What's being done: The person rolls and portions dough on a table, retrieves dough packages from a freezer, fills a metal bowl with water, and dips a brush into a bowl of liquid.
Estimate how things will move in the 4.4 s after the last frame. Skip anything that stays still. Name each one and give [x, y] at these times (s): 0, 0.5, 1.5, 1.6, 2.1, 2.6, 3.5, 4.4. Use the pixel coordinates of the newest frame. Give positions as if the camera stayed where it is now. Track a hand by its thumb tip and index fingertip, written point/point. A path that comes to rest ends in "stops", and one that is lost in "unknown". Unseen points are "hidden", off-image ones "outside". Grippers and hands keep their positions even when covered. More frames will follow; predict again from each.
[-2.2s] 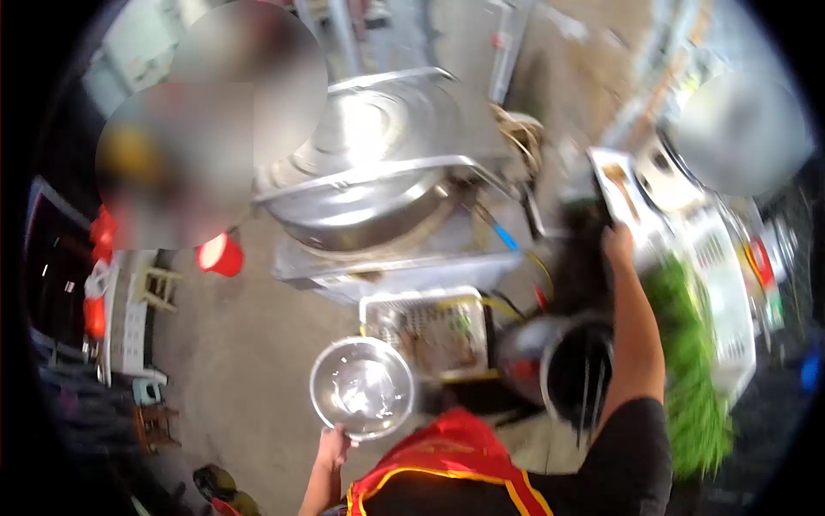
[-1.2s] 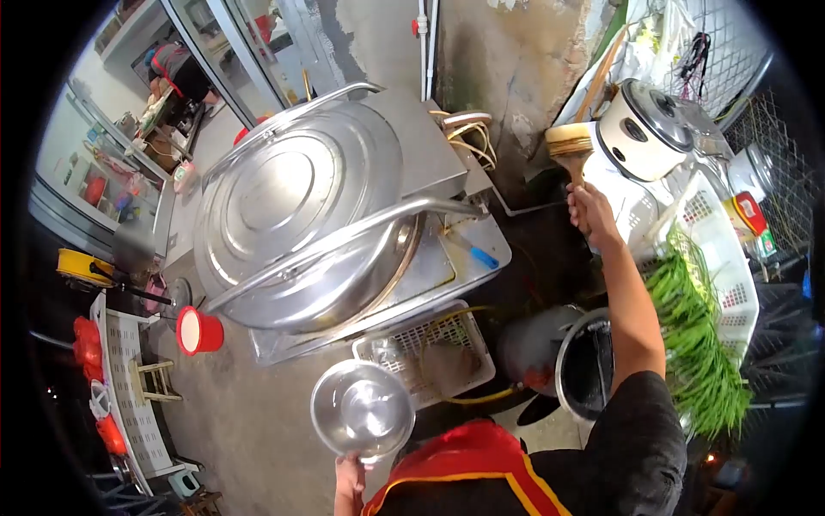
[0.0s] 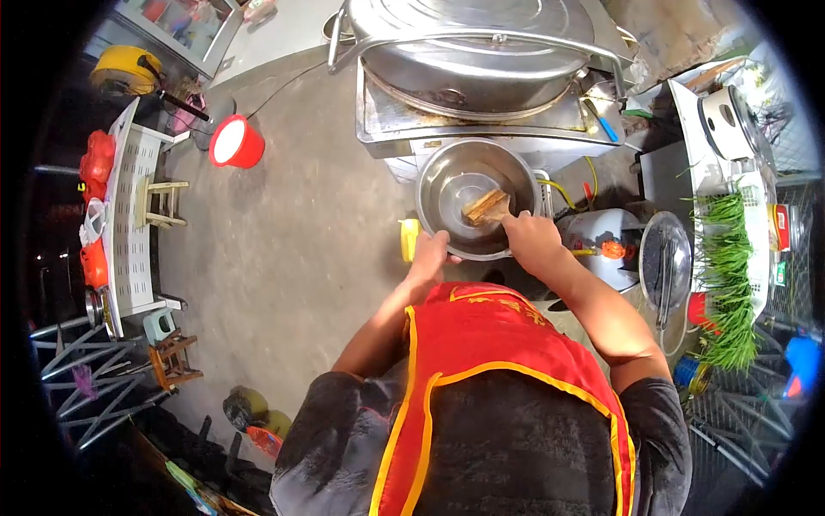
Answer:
stainless steel bowl: [478, 199] [496, 212] [505, 214] [509, 219] [503, 222] [487, 228] [501, 268] [518, 348]
wooden-handled brush: [494, 210] [505, 222] [528, 231] [527, 235] [535, 234] [518, 251] [531, 298] [537, 420]
left hand: [447, 237]/[457, 239] [466, 244]/[474, 239] [477, 254]/[483, 242] [480, 257]/[485, 244] [473, 257]/[481, 252] [455, 261]/[460, 255] [459, 283]/[464, 280] [477, 352]/[480, 344]
right hand: [516, 234]/[516, 232] [521, 239]/[522, 241] [552, 239]/[551, 235] [547, 239]/[546, 236] [560, 244]/[553, 241] [530, 262]/[529, 259] [524, 315]/[522, 312] [521, 412]/[523, 407]

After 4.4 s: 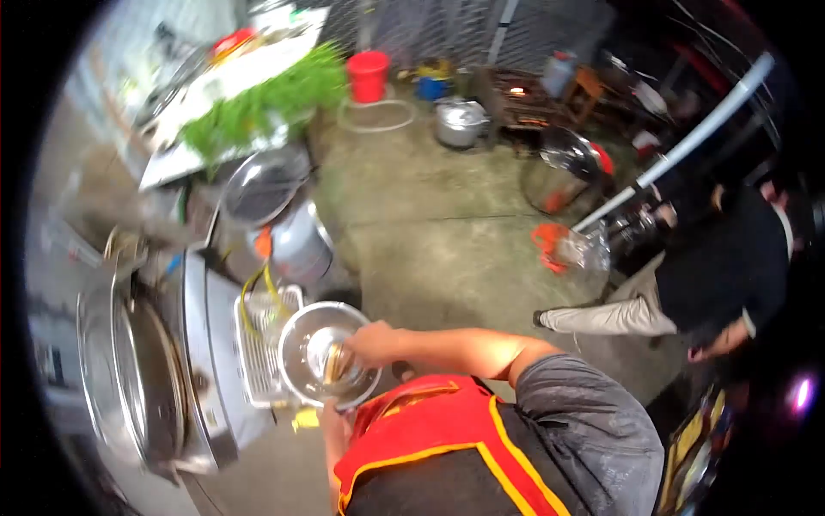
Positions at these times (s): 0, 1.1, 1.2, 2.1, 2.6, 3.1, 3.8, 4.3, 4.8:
stainless steel bowl: [329, 355] [384, 399] [397, 402] [479, 418] [476, 423] [472, 422] [484, 422] [488, 425] [488, 429]
wooden-handled brush: [342, 360] [410, 432] [422, 434] [505, 444] [511, 457] [503, 456] [518, 452] [520, 456] [510, 453]
left hand: [333, 398]/[331, 392] [359, 436]/[361, 428] [371, 438]/[373, 430] [439, 445]/[441, 440] [437, 448]/[438, 448] [434, 449]/[436, 444] [445, 448]/[447, 443] stops
right hand: [364, 360]/[364, 354] [417, 443]/[419, 437] [433, 449]/[437, 440] [497, 460]/[497, 456] [511, 470]/[510, 467] [501, 468]/[499, 463] [520, 466]/[515, 462] [510, 469]/[510, 465] [522, 469]/[517, 463]

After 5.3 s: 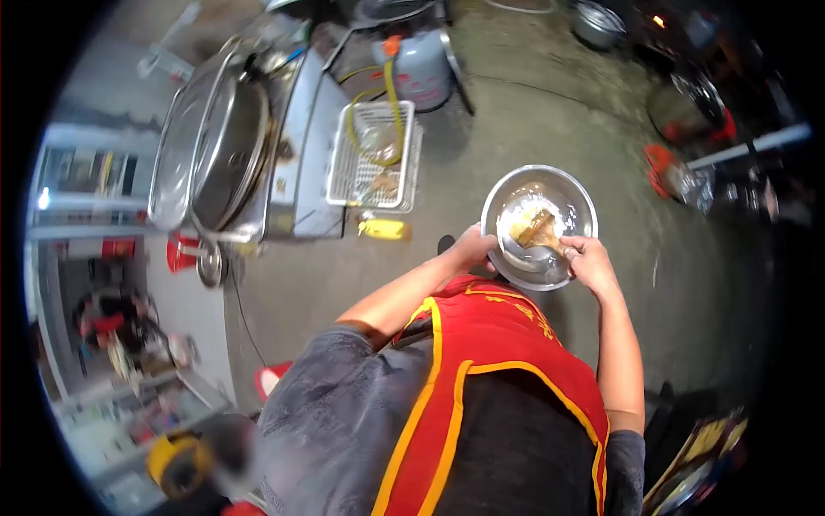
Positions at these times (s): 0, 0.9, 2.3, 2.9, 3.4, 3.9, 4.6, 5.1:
stainless steel bowl: [539, 227] [419, 228] [305, 188] [300, 196] [294, 204] [290, 214] [292, 218] [296, 263]
wooden-handled brush: [541, 235] [421, 237] [324, 190] [313, 195] [306, 202] [298, 212] [301, 223] [307, 270]
left hand: [500, 242]/[509, 240] [403, 260]/[409, 253] [300, 225]/[308, 223] [270, 254]/[289, 247] [416, 368]/[410, 369] [347, 344]/[356, 343] [367, 359]/[375, 358] [347, 361]/[358, 364]
right hand: [568, 252]/[563, 243] [461, 258]/[448, 240] [342, 170]/[346, 167] [334, 170]/[332, 167] [324, 178]/[323, 173] [319, 186]/[320, 183] [328, 209]/[329, 208] [341, 267]/[340, 266]

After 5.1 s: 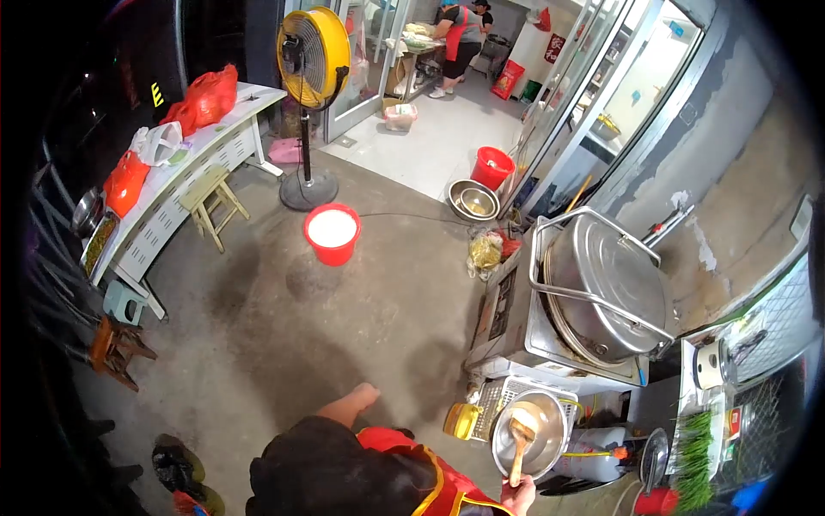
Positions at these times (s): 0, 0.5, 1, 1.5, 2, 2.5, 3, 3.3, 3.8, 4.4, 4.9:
stainless steel bowl: [530, 435] [467, 447] [411, 397] [361, 312] [347, 268] [347, 278] [351, 298] [357, 307] [360, 318] [367, 344] [369, 358]
wooden-handled brush: [521, 442] [460, 453] [403, 402] [353, 315] [338, 273] [338, 284] [342, 303] [348, 311] [352, 321] [359, 346] [361, 359]
left hand: [378, 392]/[372, 401] [300, 390]/[295, 393] [259, 343]/[259, 349] [243, 280]/[242, 286] [239, 283]/[240, 289] [245, 281]/[244, 288] [254, 281]/[251, 288] [256, 286]/[253, 292] [260, 291]/[256, 297] [265, 292]/[262, 299] [272, 296]/[268, 302]
right hand: [519, 477]/[522, 480] [458, 490]/[459, 490] [402, 443]/[401, 442] [342, 353]/[341, 350] [327, 308]/[326, 305] [324, 318]/[324, 314] [325, 338]/[325, 337] [329, 348]/[330, 345] [335, 359]/[330, 357] [339, 383]/[339, 381] [339, 396]/[340, 395]

